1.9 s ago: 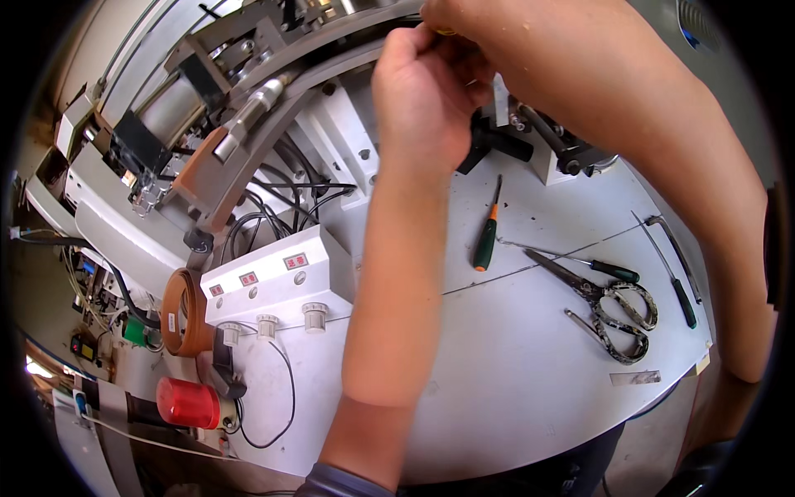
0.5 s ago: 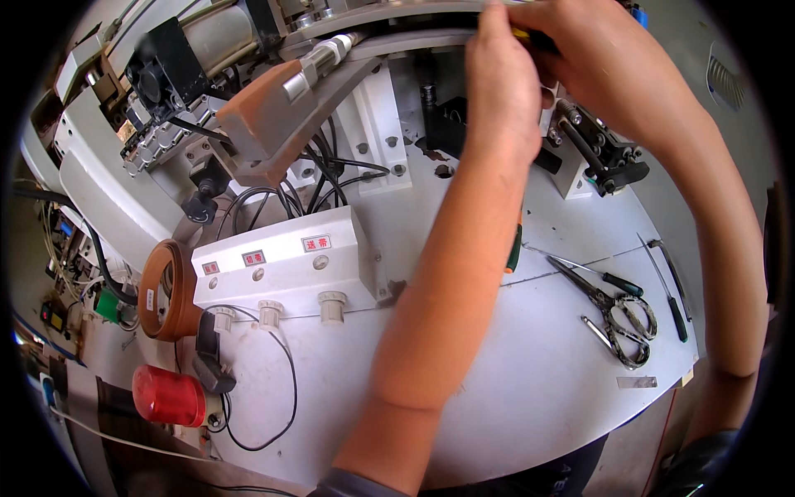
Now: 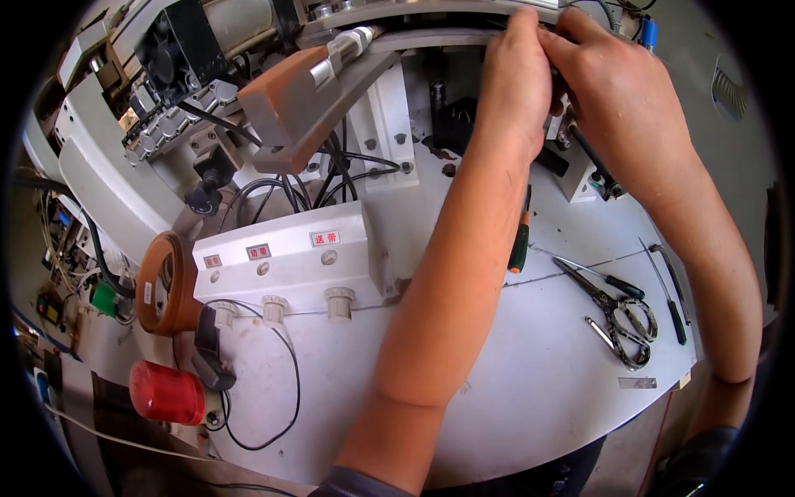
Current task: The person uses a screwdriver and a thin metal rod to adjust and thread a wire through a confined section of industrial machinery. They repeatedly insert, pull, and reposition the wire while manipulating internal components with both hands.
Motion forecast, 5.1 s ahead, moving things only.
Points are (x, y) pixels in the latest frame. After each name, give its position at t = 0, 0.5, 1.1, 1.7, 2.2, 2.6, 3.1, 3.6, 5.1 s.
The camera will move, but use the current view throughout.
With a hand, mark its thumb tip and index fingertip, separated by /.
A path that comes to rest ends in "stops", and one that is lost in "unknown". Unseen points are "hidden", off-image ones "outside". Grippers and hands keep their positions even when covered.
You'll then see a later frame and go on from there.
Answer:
long screwdriver with yellow and black handle: (594, 82) (636, 132) (658, 223) (673, 247) (689, 227) (681, 231) (699, 227) (666, 234) (675, 236)
left hand: (517, 8)/(561, 44) (538, 60)/(554, 81) (632, 74)/(630, 78) (660, 29)/(662, 75) (727, 122)/(709, 82) (698, 92)/(683, 112) (629, 43)/(626, 58) (673, 62)/(670, 106) (652, 58)/(657, 48)
right hand: (576, 79)/(556, 45) (693, 230)/(701, 178) (635, 382)/(658, 342) (654, 394)/(654, 347) (646, 390)/(659, 341) (627, 389)/(666, 352) (673, 389)/(672, 340) (663, 395)/(661, 348) (644, 391)/(654, 347)

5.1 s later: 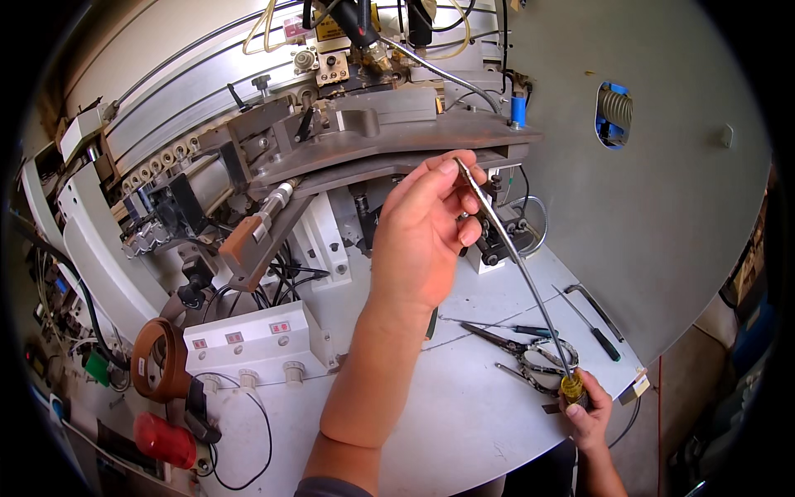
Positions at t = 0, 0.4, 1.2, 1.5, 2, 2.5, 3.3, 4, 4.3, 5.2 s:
long screwdriver with yellow and black handle: (530, 283) (529, 285) (529, 284) (533, 284) (539, 277) (543, 274) (542, 274) (545, 281) (606, 267) (591, 265)
left hand: (449, 172)/(464, 155) (452, 174)/(462, 159) (455, 180)/(464, 160) (457, 172)/(459, 144) (472, 172)/(486, 162) (492, 186)/(507, 181) (491, 185)/(503, 184) (471, 183)/(486, 185) (414, 167)/(460, 157) (404, 160)/(430, 168)
right hand: (570, 409)/(574, 371) (567, 410)/(574, 372) (569, 408)/(573, 372) (574, 415)/(579, 372) (569, 410)/(579, 371) (559, 407)/(586, 372) (570, 408)/(571, 371) (572, 411)/(578, 375) (603, 389)/(600, 358) (595, 394)/(591, 363)

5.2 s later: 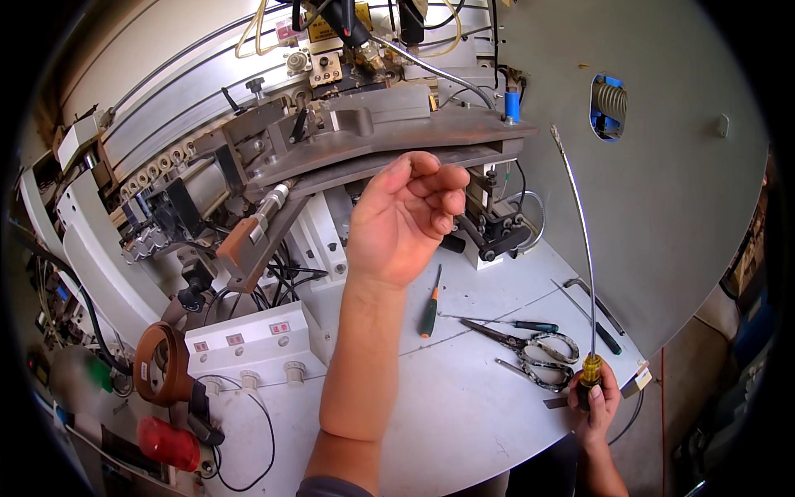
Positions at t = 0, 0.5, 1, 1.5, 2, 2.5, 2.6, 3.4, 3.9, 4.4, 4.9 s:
long screwdriver with yellow and black handle: (589, 258) (583, 260) (583, 257) (570, 267) (519, 242) (435, 182) (419, 177) (434, 165) (442, 175) (431, 177) (416, 175)
left hand: (396, 158)/(423, 165) (383, 168)/(375, 222) (455, 219)/(451, 230) (415, 208)/(414, 217) (444, 192)/(464, 206) (418, 152)/(441, 173) (404, 148)/(428, 168) (425, 147)/(444, 161) (435, 163)/(452, 175) (416, 150)/(438, 165) (401, 150)/(426, 164)
right hand: (596, 388)/(592, 357) (593, 390)/(591, 358) (594, 390)/(592, 356) (587, 397)/(593, 361) (600, 350)/(611, 310) (492, 216)/(458, 189) (467, 211)/(433, 186) (467, 189)/(461, 158) (477, 190)/(476, 179) (471, 204)/(441, 175) (444, 197)/(420, 172)

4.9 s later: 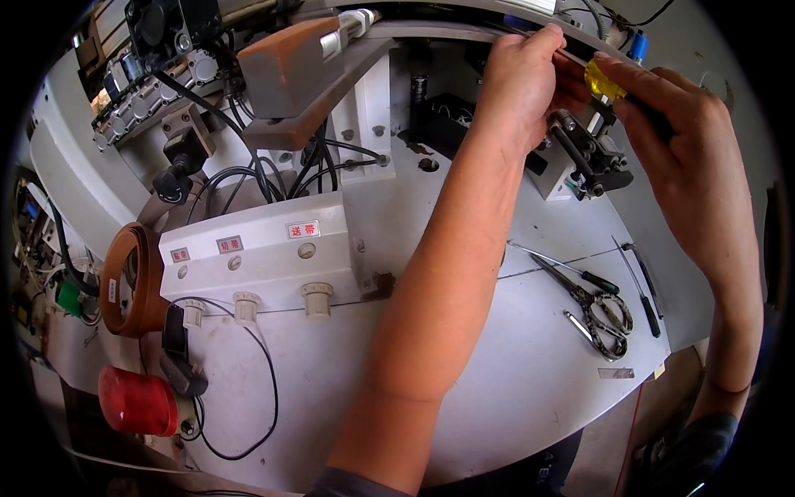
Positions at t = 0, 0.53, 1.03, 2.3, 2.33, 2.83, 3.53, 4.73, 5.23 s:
long screwdriver with yellow and black handle: (579, 62) (551, 28) (581, 59) (588, 69) (592, 67) (592, 49) (583, 54) (553, 342) (528, 322)
small screwdriver with dark teal handle: (573, 270) (573, 270) (573, 270) (573, 270) (573, 270) (573, 270) (573, 270) (573, 270) (601, 256)
left hand: (550, 29)/(577, 58) (535, 1)/(569, 34) (558, 33)/(587, 63) (561, 48)/(573, 59) (562, 48)/(575, 58) (548, 27)/(568, 36) (559, 33)/(583, 45) (570, 196)/(545, 194) (484, 163)/(480, 165)
right hand: (631, 104)/(608, 60) (625, 62)/(600, 24) (645, 115)/(611, 74) (637, 116)/(620, 71) (639, 114)/(623, 70) (642, 85)/(628, 50) (655, 112)/(628, 62) (623, 397)/(621, 376) (603, 268)/(602, 262)

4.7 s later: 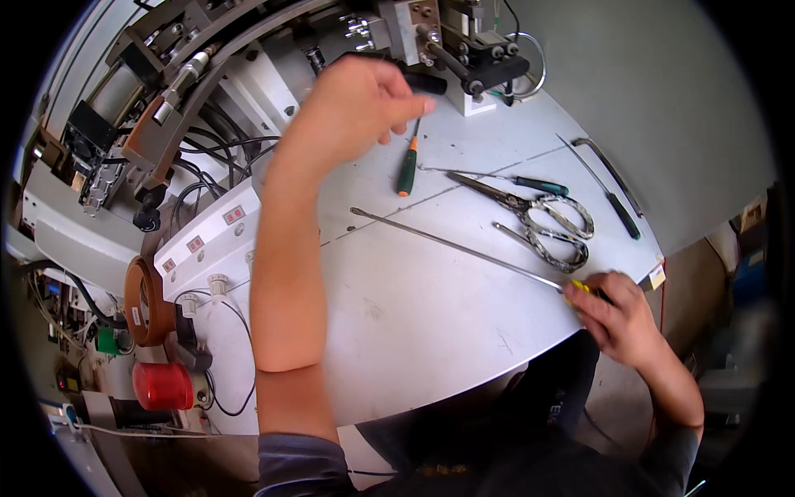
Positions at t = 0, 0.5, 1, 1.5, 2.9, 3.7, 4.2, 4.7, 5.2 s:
long screwdriver with yellow and black handle: (491, 258) (459, 243) stops
small screwdriver with dark teal handle: (503, 176) (525, 154) (326, 54) (314, 46) (327, 59) (335, 66) hidden hidden hidden
left hand: (420, 107)/(396, 115) (350, 110)/(356, 111) (304, 42)/(298, 33) (297, 38)/(294, 30) (301, 37)/(309, 44) (302, 37)/(306, 46) stops
right hand: (588, 311)/(574, 288) (533, 167)/(533, 160) (327, 62)/(331, 58) (312, 54)/(314, 44) (307, 61)/(313, 46) (311, 65)/(316, 51) (305, 65)/(307, 58) (311, 63)/(306, 62) (300, 56)/(292, 72)

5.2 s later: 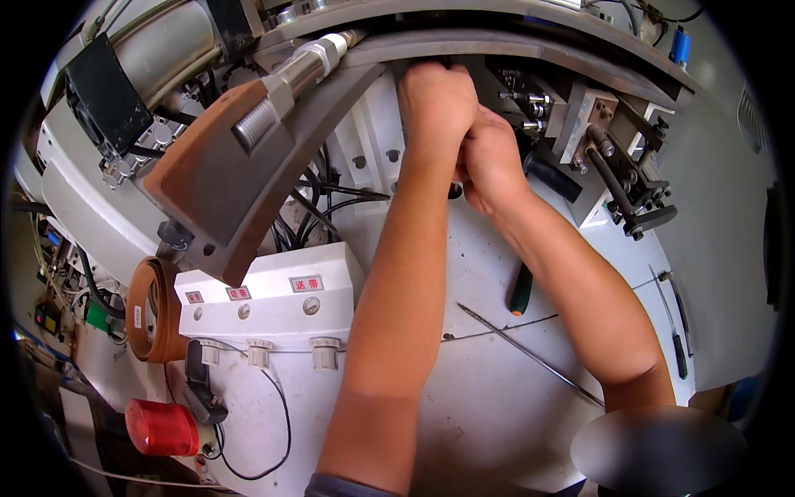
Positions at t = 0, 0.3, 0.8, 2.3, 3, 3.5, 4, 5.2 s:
small screwdriver with dark teal handle: hidden hidden (465, 127) (463, 104) (460, 95) hidden hidden hidden
left hand: (453, 70)/(452, 86) (459, 75)/(458, 91) (450, 66)/(459, 79) (460, 56)/(463, 61) (451, 61)/(453, 68) (452, 66)/(446, 80) (453, 68)/(447, 84) (467, 64)/(456, 75)
right hand: (461, 98)/(444, 114) (465, 108)/(463, 132) (464, 102)/(460, 118) (466, 110)/(466, 79) (464, 93)/(454, 79) (465, 89)/(446, 89) (467, 94)/(450, 96) (465, 92)/(459, 95)

